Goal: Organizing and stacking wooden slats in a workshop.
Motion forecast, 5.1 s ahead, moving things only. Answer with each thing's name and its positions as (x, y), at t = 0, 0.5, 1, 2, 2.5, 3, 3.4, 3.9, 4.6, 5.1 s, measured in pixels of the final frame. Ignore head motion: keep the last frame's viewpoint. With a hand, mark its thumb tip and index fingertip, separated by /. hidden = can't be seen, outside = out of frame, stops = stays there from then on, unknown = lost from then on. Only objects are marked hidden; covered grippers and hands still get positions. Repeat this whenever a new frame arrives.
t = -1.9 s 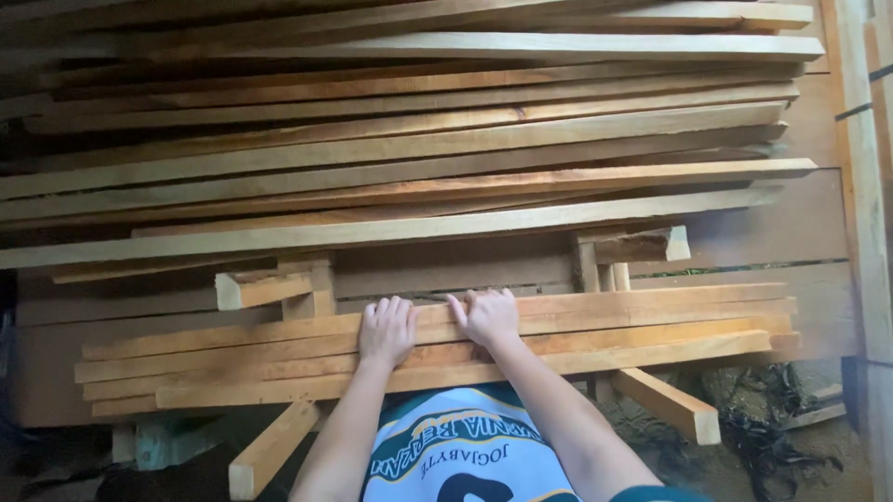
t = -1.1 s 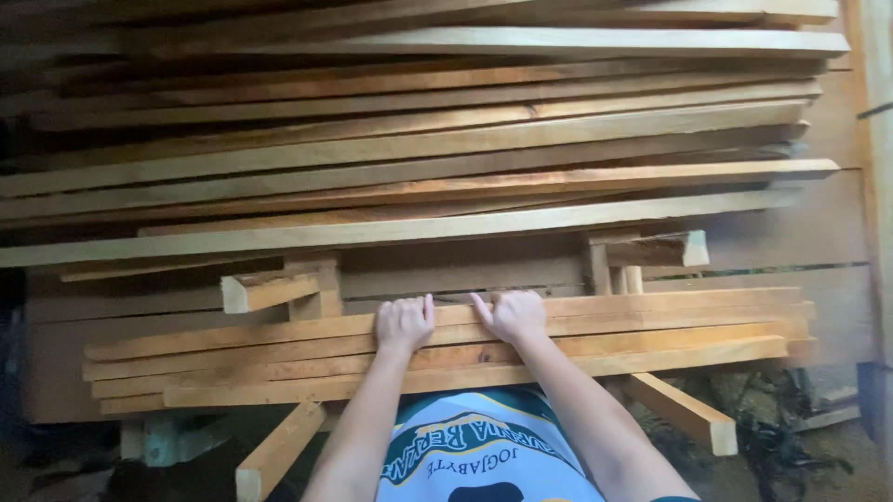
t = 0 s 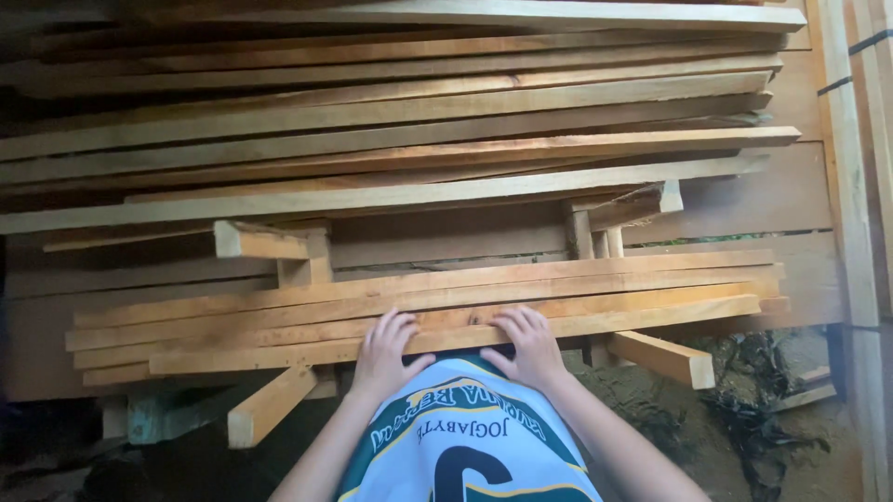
long pale wooden slat: (391, 195) (391, 195) (391, 195) (391, 195) (391, 195) (392, 209) (434, 178) (423, 317) (429, 321) (445, 321)
left hand: (435, 359)/(418, 331) (417, 351)/(410, 322) (419, 346)/(417, 324) (452, 330)/(456, 320) (469, 335)/(454, 333) (347, 228)/(346, 209) (381, 199)/(385, 165) (424, 325)/(428, 303) (424, 331)/(418, 308) (423, 335)/(410, 316)
right hand: (481, 355)/(490, 322) (489, 343)/(491, 318) (480, 344)/(480, 320) (446, 292)/(472, 273) (458, 290)/(468, 274) (463, 214)/(468, 197) (475, 190)/(498, 165) (491, 322)/(505, 304) (481, 325)/(493, 304) (487, 329)/(495, 308)

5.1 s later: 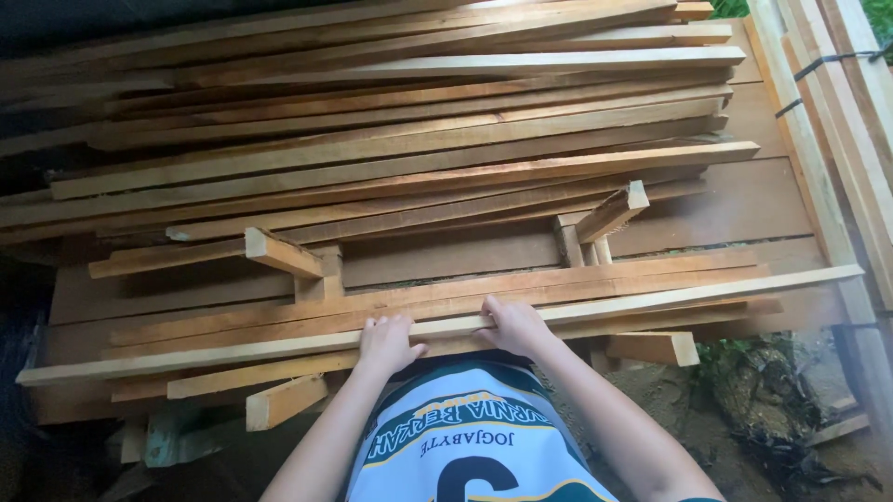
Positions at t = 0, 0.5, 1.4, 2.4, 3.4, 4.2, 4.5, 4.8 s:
long cream wooden slat: (391, 151) (391, 151) (391, 151) (397, 143) (393, 130) (394, 150) (401, 159) (412, 168)
long pale slat with dark stain: (370, 174) (370, 174) (370, 174) (370, 174) (383, 164) (383, 178) (389, 182) (393, 195)
left hand: (421, 347)/(409, 331) (422, 347)/(411, 322) (441, 361)/(439, 321) (381, 192)/(365, 156) (379, 191)/(350, 155) (354, 201)/(346, 173) (343, 202)/(342, 184) (360, 209)/(359, 194)
right hand: (480, 335)/(487, 316) (463, 332)/(469, 316) (440, 304)/(464, 289) (481, 174)/(486, 136) (467, 178)/(474, 136) (477, 155)/(477, 152) (483, 184)/(483, 162) (508, 189)/(505, 171)

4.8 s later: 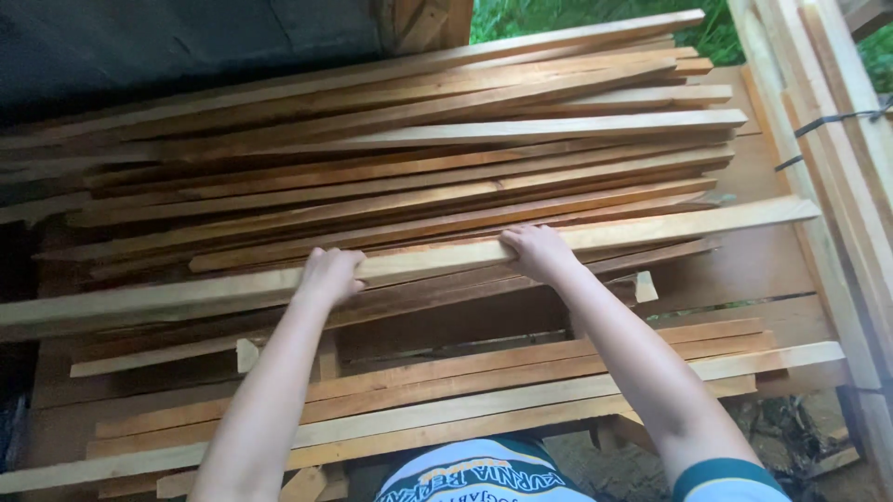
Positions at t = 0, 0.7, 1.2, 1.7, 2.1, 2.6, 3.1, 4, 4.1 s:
long cream wooden slat: (412, 262) (430, 351) (409, 396) (404, 393) (408, 393) stops
long pale slat with dark stain: (391, 278) (386, 302) stops
left hand: (357, 290)/(356, 273) (390, 387)/(382, 348) (413, 408)/(408, 388) (421, 418)/(407, 381) (422, 416)/(405, 382) (416, 419)/(402, 397) (419, 428)/(401, 388) (422, 442)/(416, 382) (424, 448)/(416, 384)
right hand: (510, 263)/(506, 245) (501, 353)/(505, 323) (483, 395)/(484, 373) (479, 392)/(483, 371) (476, 391)/(482, 370) (475, 407)/(478, 385) (468, 394)/(471, 379) (445, 402)/(462, 362) (445, 397)/(458, 358)

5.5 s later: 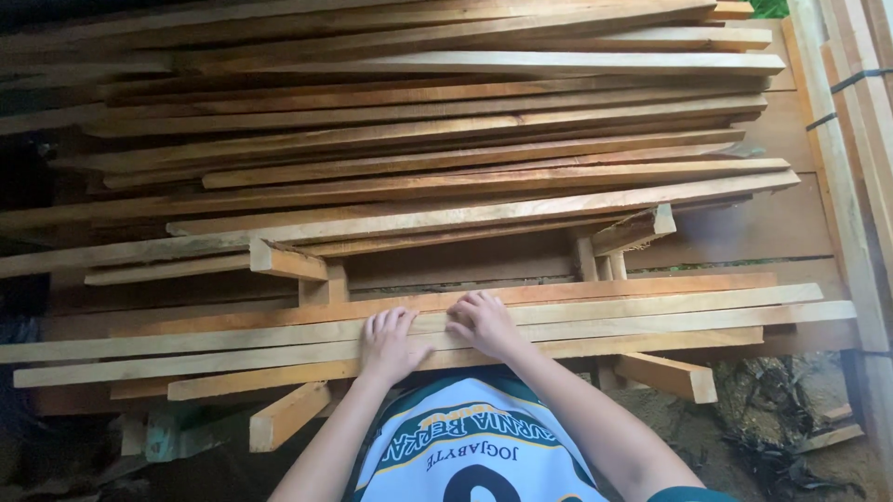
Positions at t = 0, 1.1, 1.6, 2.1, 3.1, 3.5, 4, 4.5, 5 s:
long pale slat with dark stain: (398, 223) (398, 223) (398, 223) (398, 223) (398, 223) (398, 223) (425, 221) (448, 175) (459, 270)
left hand: (430, 347)/(416, 315) (429, 347)/(424, 328) (431, 346)/(422, 331) (427, 346)/(414, 332) (433, 382)/(424, 322) (432, 382)/(423, 325) (410, 259)/(401, 223) (431, 204)/(430, 173) (423, 300)/(404, 282)
right hand: (450, 328)/(451, 313) (434, 312)/(463, 308) (437, 317)/(440, 290) (439, 341)/(446, 323) (428, 326)/(456, 302) (422, 328)/(456, 313) (463, 245)/(466, 213) (463, 212)/(479, 176) (515, 293)/(524, 269)

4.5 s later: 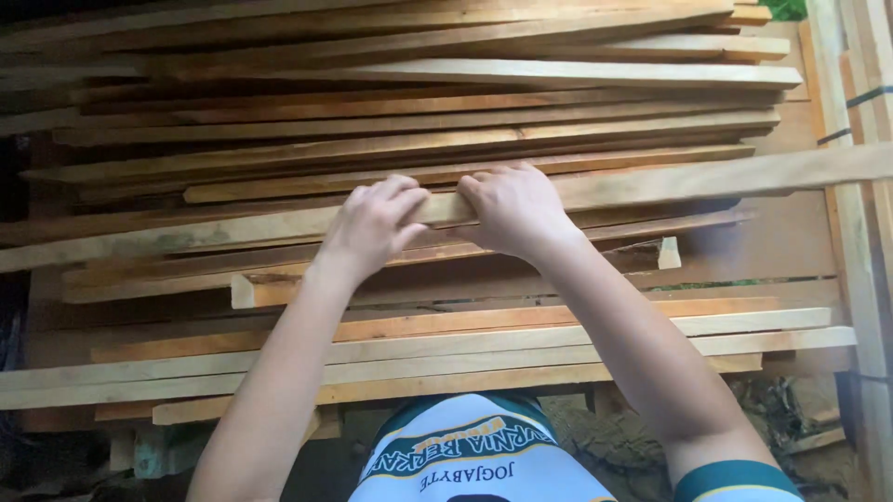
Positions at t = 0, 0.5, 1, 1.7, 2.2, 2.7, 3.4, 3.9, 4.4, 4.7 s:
long pale slat with dark stain: (440, 209) (448, 309) (436, 322) (435, 328) (434, 326) (436, 329) (430, 331) (437, 331) stops
left hand: (422, 227)/(422, 195) (413, 332)/(393, 310) (421, 334)/(412, 317) (421, 349)/(406, 317) (421, 347)/(405, 322) (418, 352)/(405, 325) (421, 355)/(405, 319) (433, 351)/(416, 319) (448, 334)/(416, 339) (447, 335)/(414, 338)
right hand: (456, 239)/(473, 200) (509, 325)/(519, 296) (486, 333)/(489, 307) (475, 330)/(482, 313) (474, 332)/(480, 314) (470, 333)/(477, 321) (460, 334)/(463, 318) (445, 325)/(487, 322) (439, 323)/(475, 328) (437, 320)/(483, 325)

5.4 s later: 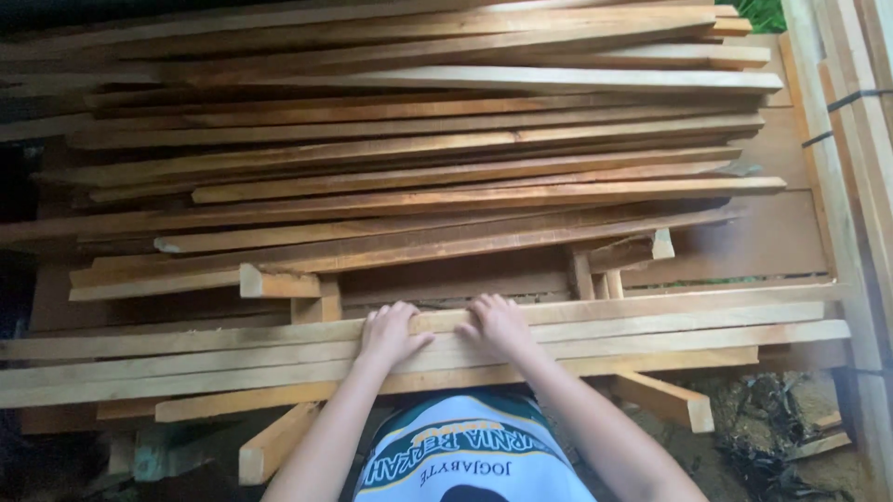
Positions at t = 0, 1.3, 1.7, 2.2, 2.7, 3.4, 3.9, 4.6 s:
long pale slat with dark stain: (421, 323) (432, 321) (431, 323) (436, 324) (433, 323) (430, 322) (429, 315) (474, 316)
left hand: (428, 339)/(416, 319) (429, 339)/(419, 312) (435, 357)/(416, 316) (436, 358)/(418, 320) (434, 358)/(418, 317) (433, 342)/(421, 315) (437, 336)/(426, 320) (367, 91)/(336, 61)
right hand: (463, 326)/(470, 311) (456, 324)/(454, 311) (439, 317)/(461, 317) (437, 335)/(471, 325) (437, 330)/(461, 316) (442, 326)/(462, 319) (438, 325)/(468, 325) (504, 74)/(513, 40)

